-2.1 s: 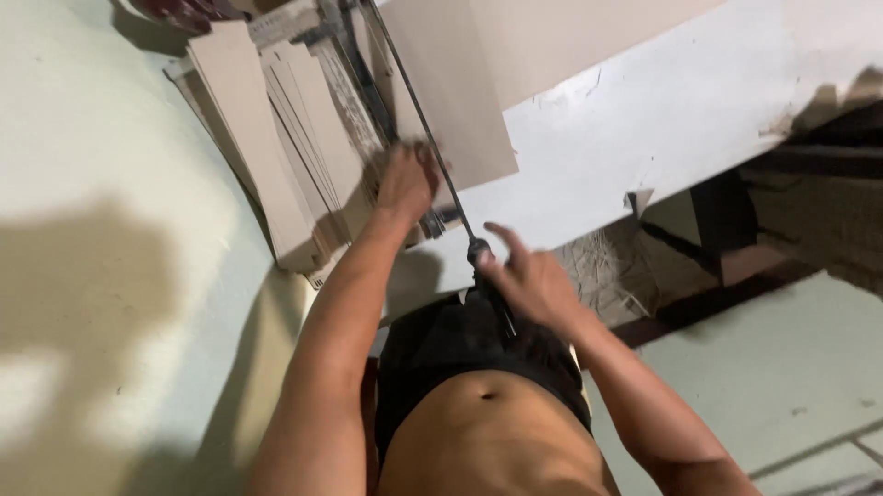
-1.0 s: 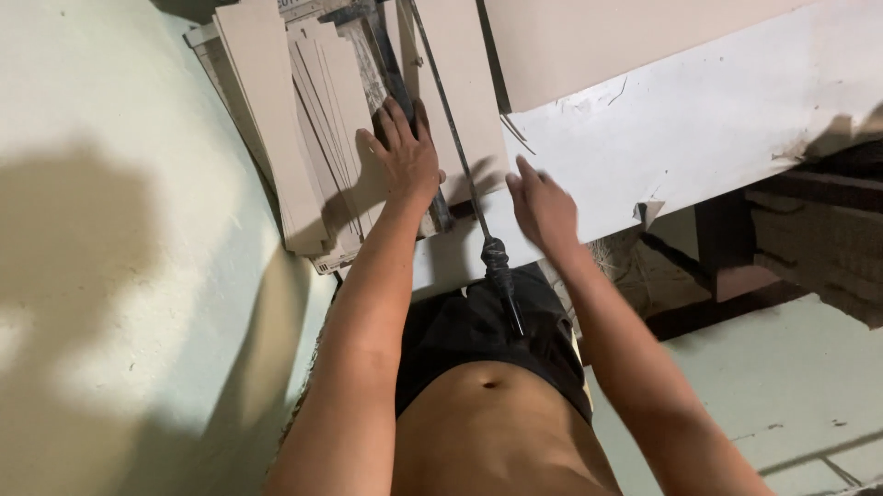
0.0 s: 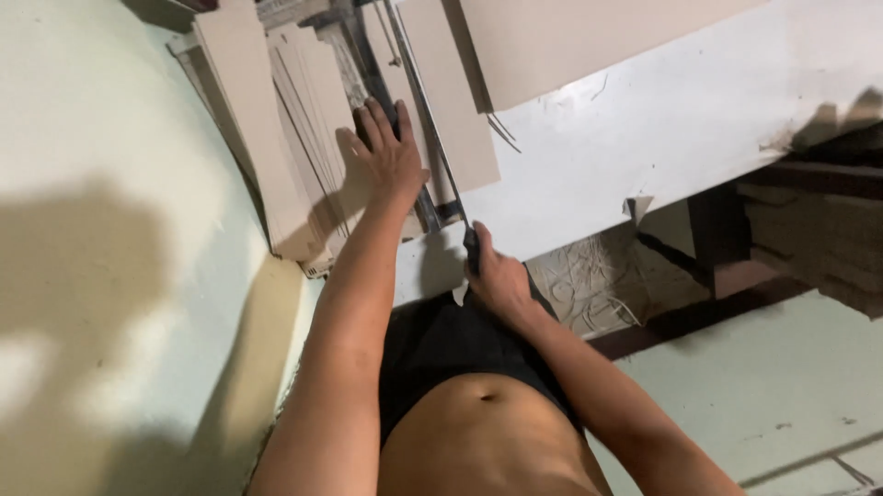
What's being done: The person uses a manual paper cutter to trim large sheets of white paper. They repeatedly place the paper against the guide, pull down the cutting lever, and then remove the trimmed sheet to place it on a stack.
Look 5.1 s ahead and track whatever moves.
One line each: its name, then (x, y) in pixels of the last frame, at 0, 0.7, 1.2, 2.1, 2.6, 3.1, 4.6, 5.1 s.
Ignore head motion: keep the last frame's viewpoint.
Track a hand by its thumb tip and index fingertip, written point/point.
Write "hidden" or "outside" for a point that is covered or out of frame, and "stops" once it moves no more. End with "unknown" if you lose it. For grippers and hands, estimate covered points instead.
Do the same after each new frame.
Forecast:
small beige paper sheet: (453, 90) (436, 89) (413, 109) (425, 106) (430, 96) (436, 103) (625, 39) (617, 131)
beige paper strip: (413, 99) (329, 137) (324, 122) (324, 122) (324, 122) hidden hidden hidden
beige paper strip: hidden hidden hidden hidden (403, 133) (331, 132) (319, 125) (319, 125)
left hand: (421, 179)/(398, 113) (376, 216)/(385, 208) (404, 167)/(399, 126) (421, 170)/(392, 100) (440, 204)/(437, 207) (384, 196)/(392, 183) (556, 124)/(551, 83) (536, 125)/(564, 119)
right hand: (465, 270)/(476, 226) (478, 170)/(488, 159) (468, 184)/(465, 160) (464, 258)/(474, 220) (481, 201)/(483, 198) (453, 166)/(468, 158) (536, 170)/(539, 152) (712, 118)/(758, 60)

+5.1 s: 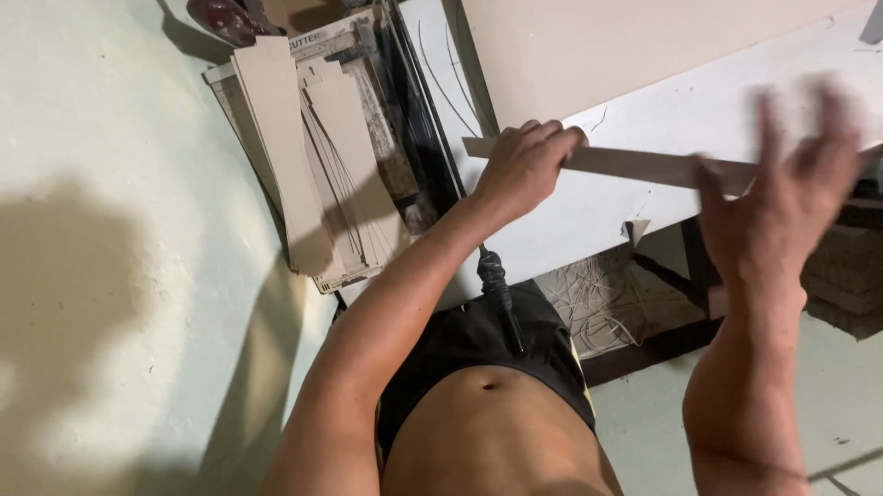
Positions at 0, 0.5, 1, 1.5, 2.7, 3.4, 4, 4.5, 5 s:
small beige paper sheet: (628, 164) (484, 168) (433, 145) (432, 137) (436, 130) (430, 121) (427, 151) (345, 170) (349, 150)
left hand: (553, 155)/(579, 151) (391, 120)/(379, 86) (391, 168)/(383, 144) (407, 173)/(401, 150) (440, 201)/(417, 141) (446, 198)/(444, 154) (437, 227)/(441, 218) (285, 142)/(261, 107) (393, 193)/(400, 171)
right hand: (713, 157)/(754, 111) (532, 217)/(529, 210) (455, 190)/(459, 186) (463, 184)/(459, 170) (477, 268)/(497, 215) (488, 295)/(504, 241) (563, 277)/(564, 238) (603, 263)/(604, 229) (603, 274)/(609, 247)

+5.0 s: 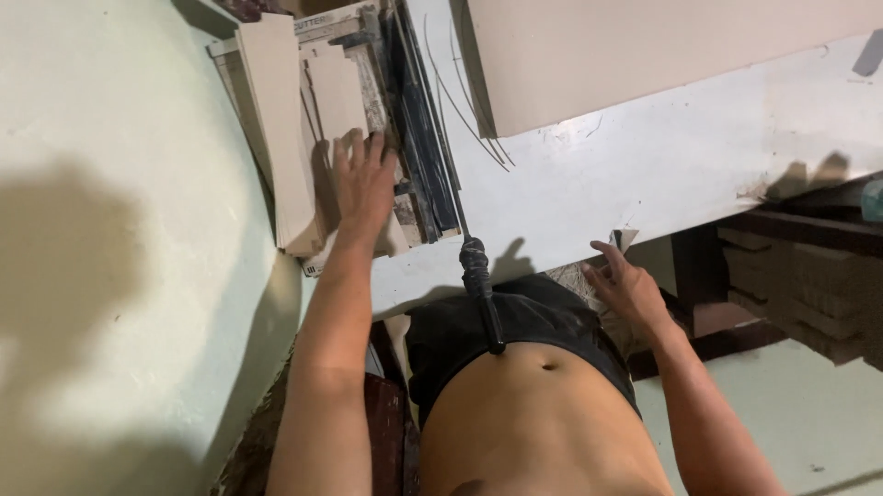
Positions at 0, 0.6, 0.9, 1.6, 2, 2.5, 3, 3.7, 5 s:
large beige paper sheet: (655, 52) (655, 52) (670, 21) (676, 22) (663, 6) outside (668, 1) (671, 61) (591, 71)
left hand: (381, 175)/(391, 155) (399, 183)/(403, 167) (433, 220)/(420, 206) (471, 195)/(472, 183) (529, 143)/(510, 136) (521, 152)/(504, 130) (512, 137)/(510, 135) (424, 199)/(427, 185) (432, 176)/(413, 115)
right hand: (584, 272)/(592, 246) (550, 179)/(557, 173) (547, 98)/(545, 125) (563, 125)/(565, 132) (542, 150)/(543, 161) (540, 125)/(540, 142) (554, 126)/(554, 147) (547, 196)/(547, 211) (505, 185)/(502, 186)

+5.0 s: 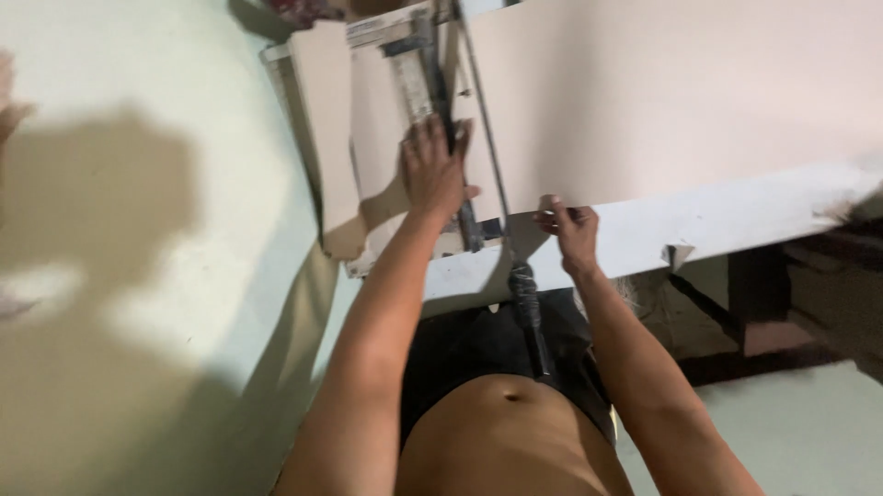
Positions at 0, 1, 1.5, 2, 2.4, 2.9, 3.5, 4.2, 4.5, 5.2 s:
paper cutter lever with black handle: (508, 227) (508, 227) (500, 208) (508, 230) stops
large beige paper sheet: (669, 96) (666, 125) (664, 129) (688, 107) (693, 123) (677, 113) (676, 117) (690, 119) (689, 135) (671, 121)
beige paper strip: hidden hidden (472, 127) (418, 145) (399, 134) (399, 134) (399, 134) hidden hidden hidden
beige paper strip: hidden hidden hidden hidden hidden hidden (468, 133) (387, 144) stops
left hand: (479, 188)/(464, 124) (476, 195)/(462, 118) (478, 193)/(463, 119) (468, 227)/(461, 228) (462, 196)/(462, 162) (478, 204)/(465, 132) (487, 202)/(481, 193) (399, 194)/(417, 183) (398, 201)/(411, 191) (362, 109)/(325, 66)
right hand: (554, 197)/(550, 197) (541, 216)/(543, 237) (509, 292)/(523, 250) (598, 189)/(620, 197) (571, 213)/(574, 214) (497, 312)/(540, 242) (511, 319)/(535, 262) (605, 184)/(604, 199) (590, 222)/(592, 235) (568, 200)/(563, 212)

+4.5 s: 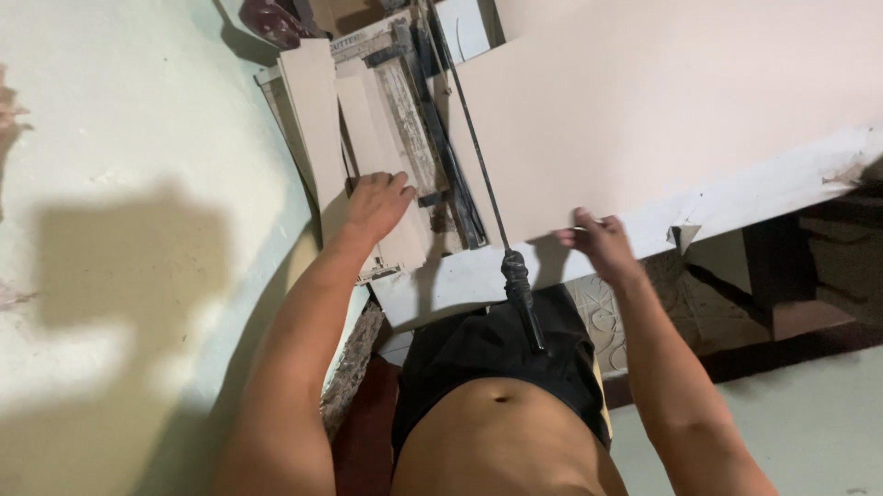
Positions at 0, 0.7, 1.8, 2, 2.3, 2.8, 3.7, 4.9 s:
paper cutter lever with black handle: (498, 220) (498, 220) (498, 220) (498, 220) (492, 202) (499, 221) (495, 214) (506, 224)
large beige paper sheet: (662, 103) (641, 91) (638, 100) (636, 102) (644, 93) (660, 85) (636, 74) (648, 81)
beige paper strip: hidden hidden hidden hidden (457, 128) (440, 144) (364, 133) hidden
left hand: (393, 203)/(404, 192) (348, 116)/(310, 78) (470, 194)/(447, 141) (467, 192)/(447, 130) (469, 194)/(450, 124) (472, 206)/(472, 207) (461, 192)/(445, 122) (461, 178)/(444, 129)
right hand: (582, 206)/(588, 220) (557, 186)/(554, 200) (554, 186)/(551, 198) (534, 208)/(541, 214) (504, 279)/(515, 239) (570, 191)/(597, 194) (484, 289)/(514, 239) (556, 197)/(560, 191)

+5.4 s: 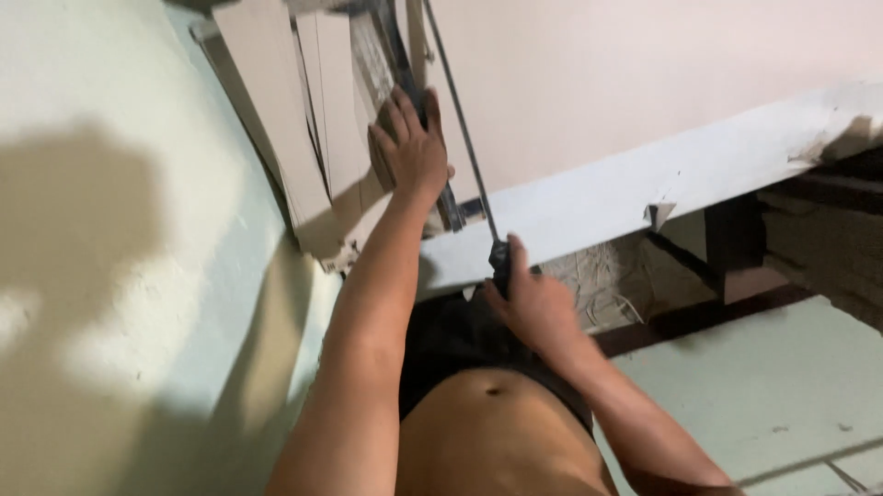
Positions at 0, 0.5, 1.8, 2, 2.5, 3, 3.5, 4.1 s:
paper cutter lever with black handle: (486, 204) (489, 208) (489, 208) (489, 208) (478, 184) (490, 208) stops
large beige paper sheet: (642, 69) (645, 65) (668, 72) (657, 73) (653, 79) (672, 75) (676, 61) (661, 78)
beige paper strip: hidden (440, 117) (339, 111) (339, 111) (339, 111) (339, 111) hidden hidden
beige paper strip: hidden hidden hidden hidden (439, 99) (447, 96) (353, 134) (359, 139)
left hand: (450, 163)/(430, 85) (445, 138)/(464, 134) (459, 182)/(437, 115) (455, 184)/(430, 113) (453, 186)/(433, 112) (455, 187)/(448, 128) (374, 215)/(375, 223) (459, 182)/(435, 105)
right hand: (480, 283)/(512, 226) (522, 252)/(516, 238) (554, 179)/(554, 182) (540, 178)/(538, 195) (494, 268)/(504, 224) (503, 306)/(529, 239) (593, 171)/(594, 180) (545, 180)/(543, 188)

